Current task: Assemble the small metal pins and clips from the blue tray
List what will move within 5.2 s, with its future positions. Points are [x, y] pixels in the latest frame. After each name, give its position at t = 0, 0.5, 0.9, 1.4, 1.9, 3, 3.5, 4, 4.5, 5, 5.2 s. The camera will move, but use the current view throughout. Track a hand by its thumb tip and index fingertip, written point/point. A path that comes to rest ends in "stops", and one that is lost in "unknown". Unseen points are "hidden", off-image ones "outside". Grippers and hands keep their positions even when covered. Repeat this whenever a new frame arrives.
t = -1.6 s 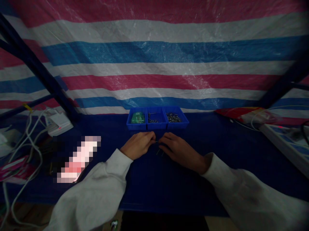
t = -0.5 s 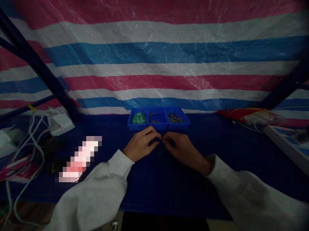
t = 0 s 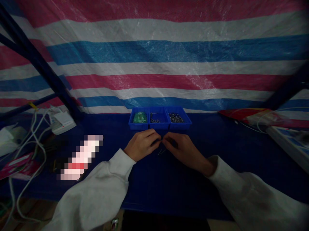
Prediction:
small metal pin: [162, 139] [162, 138] [164, 139] [163, 137] [162, 138] [164, 129] hidden hidden hidden hidden hidden
small metal pin: [160, 151] [160, 151] [160, 151] [160, 151] [160, 151] [160, 151] [160, 151] [160, 152] [161, 149] [161, 146] [160, 144]
left hand: [160, 141]/[161, 140] [159, 140]/[163, 138] [163, 143]/[165, 142] [161, 139]/[164, 136] [159, 139]/[162, 137] [156, 133]/[160, 128] [152, 133]/[157, 129] [155, 137]/[159, 137] [159, 150]/[158, 148] [158, 148]/[158, 147] [159, 145]/[159, 145]
right hand: [164, 141]/[163, 145] [164, 141]/[162, 143] [164, 140]/[160, 139] [163, 141]/[162, 144] [162, 140]/[164, 143] [166, 131]/[166, 133] [165, 138]/[161, 136] [162, 151]/[160, 152] [167, 147]/[164, 150] [164, 147]/[161, 147] [164, 145]/[163, 147]

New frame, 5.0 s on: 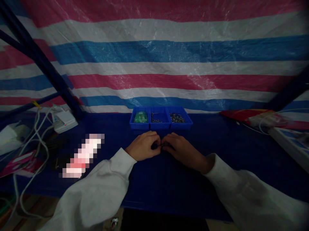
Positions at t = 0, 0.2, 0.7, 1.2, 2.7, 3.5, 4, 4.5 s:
small metal pin: [161, 146] [161, 144] [161, 137] [161, 136] [161, 133] [164, 137] [163, 135] [164, 129]
left hand: [159, 147]/[159, 147] [159, 145]/[160, 144] [159, 141]/[160, 136] [161, 139]/[164, 136] [159, 137]/[162, 135] [160, 140]/[165, 138] [161, 138]/[164, 135] [157, 134]/[158, 125]
right hand: [165, 146]/[162, 147] [164, 145]/[163, 147] [165, 139]/[162, 144] [163, 141]/[162, 145] [165, 139]/[161, 134] [163, 139]/[165, 146] [165, 139]/[162, 137] [165, 131]/[164, 131]

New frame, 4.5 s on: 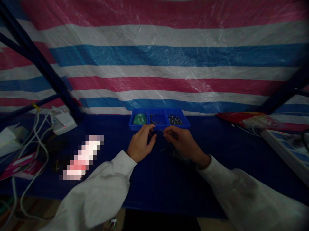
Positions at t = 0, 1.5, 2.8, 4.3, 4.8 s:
small metal pin: [162, 150] [162, 141] [159, 138] [161, 139] [169, 120]
left hand: [156, 136]/[157, 127] [159, 142]/[160, 140] [157, 137]/[161, 136] [160, 140]/[164, 138] [152, 135]/[157, 127]
right hand: [164, 133]/[163, 133] [169, 141]/[162, 142] [162, 140]/[161, 143] [164, 142]/[161, 142] [170, 124]/[170, 126]

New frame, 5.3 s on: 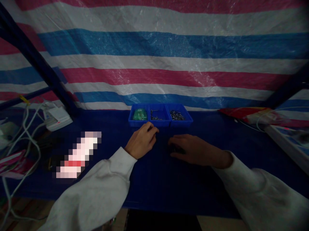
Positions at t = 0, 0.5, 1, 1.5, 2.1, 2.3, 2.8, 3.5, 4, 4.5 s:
small metal pin: hidden hidden hidden hidden [167, 141] [166, 141] [164, 139] [165, 139] [164, 140] [161, 133]
left hand: [154, 135]/[160, 132] [155, 136]/[162, 135] [155, 135]/[161, 133] [156, 136]/[161, 135] [163, 143]/[164, 138] [166, 145]/[165, 141] [163, 139]/[164, 139] [162, 140]/[165, 139] [162, 142]/[164, 141] [161, 137]/[165, 131]
right hand: [173, 153]/[170, 148] [174, 148]/[168, 145] [174, 147]/[170, 145] [174, 146]/[166, 144] [170, 138]/[169, 139] [168, 138]/[169, 140] [168, 140]/[166, 141] [167, 142]/[168, 146] [166, 143]/[168, 147] [164, 142]/[167, 142]

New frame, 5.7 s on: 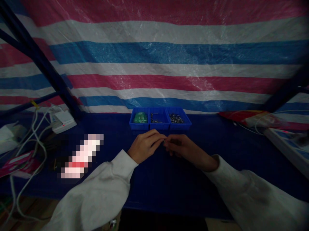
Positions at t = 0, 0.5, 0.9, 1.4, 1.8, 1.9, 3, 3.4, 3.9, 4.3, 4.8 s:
small metal pin: [165, 139] [164, 141] [166, 141] [163, 118] hidden hidden hidden hidden hidden hidden hidden
left hand: [162, 140]/[169, 139] [162, 143]/[164, 143] [166, 144]/[168, 144] [157, 136]/[159, 126] [157, 138]/[162, 135] [157, 138]/[162, 135] [160, 141]/[163, 139] [164, 145]/[165, 145] [163, 138]/[165, 138] [161, 139]/[168, 137] [162, 142]/[165, 141]
right hand: [163, 143]/[165, 149] [165, 140]/[167, 146] [166, 143]/[165, 147] [166, 118]/[166, 119] [175, 151]/[169, 147] [174, 152]/[168, 147] [168, 142]/[167, 142] [167, 143]/[168, 143] [166, 144]/[166, 147] [164, 144]/[167, 150] [164, 144]/[167, 150]

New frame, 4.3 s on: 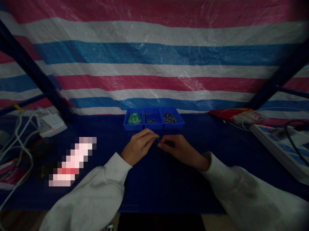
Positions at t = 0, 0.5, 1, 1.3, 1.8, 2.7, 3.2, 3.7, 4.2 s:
small greenish plastic bag of parts: [179, 153] [179, 153] [179, 153] [179, 153] [179, 153] [179, 153] [179, 151] [177, 147] [165, 140]
left hand: [155, 140]/[162, 137] [156, 142]/[159, 141] [158, 141]/[162, 140] [157, 143]/[162, 141] [159, 141]/[161, 141] [153, 138]/[155, 135] [155, 143]/[159, 141] [155, 144]/[159, 142] [157, 145]/[161, 139]
right hand: [158, 145]/[162, 150] [158, 144]/[162, 150] [160, 142]/[160, 145] [159, 143]/[160, 147] [162, 140]/[158, 139] [172, 137]/[169, 132] [180, 159]/[170, 147] [177, 144]/[172, 144] [164, 140]/[163, 139]

